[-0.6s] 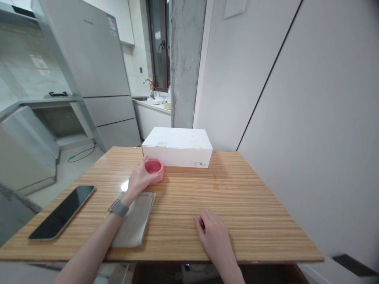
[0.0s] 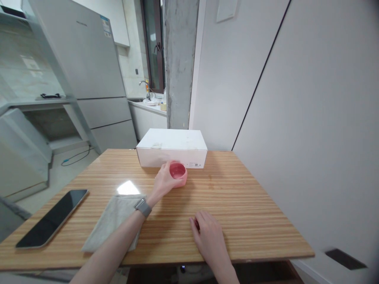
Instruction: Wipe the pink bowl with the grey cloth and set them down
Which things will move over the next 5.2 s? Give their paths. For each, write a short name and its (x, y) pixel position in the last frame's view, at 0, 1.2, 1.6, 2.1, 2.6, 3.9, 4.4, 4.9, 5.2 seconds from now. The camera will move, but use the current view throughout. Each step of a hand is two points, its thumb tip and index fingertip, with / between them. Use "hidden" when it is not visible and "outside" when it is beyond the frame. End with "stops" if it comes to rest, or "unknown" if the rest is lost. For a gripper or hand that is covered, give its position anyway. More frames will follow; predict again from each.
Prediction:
pink bowl: (177, 174) (175, 176) (175, 176) (176, 176) (182, 177) hidden (168, 194) (166, 199) (164, 201)
grey cloth: (114, 219) (151, 204) (199, 231) (202, 230) (196, 167) (177, 174) (174, 183) (178, 178) (174, 191)
left hand: (184, 178)/(178, 163) (149, 216)/(154, 206) (211, 281)/(215, 241) (182, 184)/(170, 164) (187, 188)/(175, 165) unknown
right hand: (194, 218)/(196, 227) (204, 215)/(186, 218) (213, 210)/(194, 214) (216, 213)/(206, 213) (199, 168)/(197, 164) (177, 194)/(171, 182) (174, 207)/(167, 193) (179, 200)/(172, 188) (171, 215)/(165, 201)

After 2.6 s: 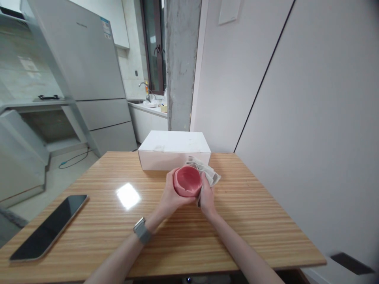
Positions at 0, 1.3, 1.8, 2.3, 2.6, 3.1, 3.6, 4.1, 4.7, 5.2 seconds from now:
pink bowl: (188, 182) hidden (173, 200) (171, 205) (169, 208) (181, 196) (182, 196) (185, 195) (172, 198) (185, 186)
grey cloth: (205, 173) (189, 182) (185, 191) (191, 187) (187, 201) (194, 192) (196, 191) (196, 188) (187, 202) (199, 187)
right hand: (204, 172)/(202, 168) (183, 200)/(175, 187) (180, 214)/(172, 199) (185, 207)/(177, 194) (177, 222)/(170, 207) (187, 211)/(180, 204) (190, 208)/(184, 205) (192, 201)/(188, 205) (177, 220)/(171, 205) (193, 194)/(186, 195)

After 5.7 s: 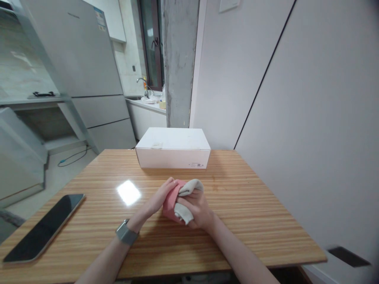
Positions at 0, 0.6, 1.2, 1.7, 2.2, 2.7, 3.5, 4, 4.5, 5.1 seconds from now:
pink bowl: (182, 187) (181, 190) (182, 183) (180, 190) (182, 186) (176, 194) (176, 182) (180, 190) (186, 189) (184, 183)
grey cloth: (187, 199) (195, 190) (197, 184) (191, 196) (195, 189) (191, 195) (203, 172) (194, 177) (198, 174) (196, 174)
right hand: (179, 217)/(171, 203) (187, 202)/(179, 192) (191, 189)/(186, 193) (181, 210)/(175, 196) (188, 198)/(182, 195) (183, 209)/(176, 197) (209, 166)/(202, 163) (192, 175)/(185, 174) (200, 173)/(193, 173) (197, 178)/(192, 172)

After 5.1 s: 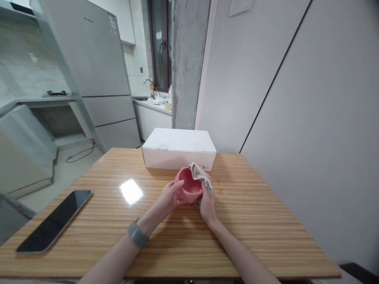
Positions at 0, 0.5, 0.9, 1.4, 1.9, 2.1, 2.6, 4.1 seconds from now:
pink bowl: (189, 185) (188, 187) (195, 192) (189, 184) (192, 192) (188, 186) (191, 188) (185, 180)
grey cloth: (202, 177) (202, 177) (207, 177) (202, 177) (204, 177) (203, 177) (212, 178) (192, 204)
left hand: (183, 179)/(188, 179) (179, 177)/(185, 181) (182, 181)/(190, 187) (183, 181)/(185, 183) (181, 178)/(190, 180) (178, 177)/(186, 178) (194, 209)/(183, 168) (193, 193)/(174, 168)
right hand: (203, 181)/(198, 175) (203, 178)/(197, 175) (210, 177)/(203, 176) (205, 183)/(200, 176) (207, 177)/(200, 176) (204, 181)/(199, 174) (215, 176)/(202, 171) (198, 178)/(183, 175)

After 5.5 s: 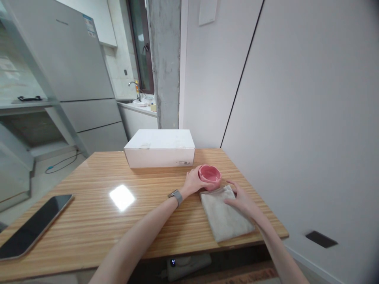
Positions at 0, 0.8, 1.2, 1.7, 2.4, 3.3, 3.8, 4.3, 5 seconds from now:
pink bowl: (210, 177) (207, 176) (207, 176) (207, 176) (207, 176) (207, 176) (207, 176) (207, 176) (126, 173)
left hand: (214, 186)/(207, 168) (164, 211)/(160, 221) (154, 217)/(150, 226) (153, 218)/(150, 227) (154, 218)/(150, 226) (154, 218)/(150, 227) (185, 186)/(185, 177) (216, 178)/(204, 161) (135, 172)/(120, 163)
right hand: (226, 200)/(225, 181) (175, 215)/(175, 220) (175, 218)/(175, 225) (176, 218)/(175, 226) (175, 218)/(175, 225) (176, 218)/(175, 225) (175, 216)/(176, 226) (178, 221)/(176, 226) (176, 217)/(178, 230)

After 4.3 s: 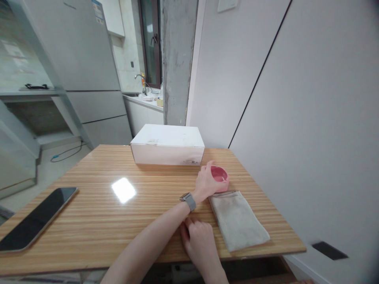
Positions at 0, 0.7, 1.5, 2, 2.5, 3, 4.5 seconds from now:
pink bowl: (218, 178) (133, 169) stops
grey cloth: (238, 219) (238, 219) (220, 218) (127, 220) (108, 225) (102, 226) (102, 226)
left hand: (229, 182)/(215, 162) (141, 168)/(126, 158) (201, 213)/(199, 196) (118, 219)/(124, 203) (108, 215)/(100, 206) (164, 213)/(163, 221) (164, 213)/(162, 222)
right hand: (186, 225)/(184, 229) (185, 221)/(186, 234) (208, 231)/(206, 233) (202, 241)/(200, 241) (207, 228)/(206, 229) (189, 212)/(190, 221) (188, 214)/(190, 223)

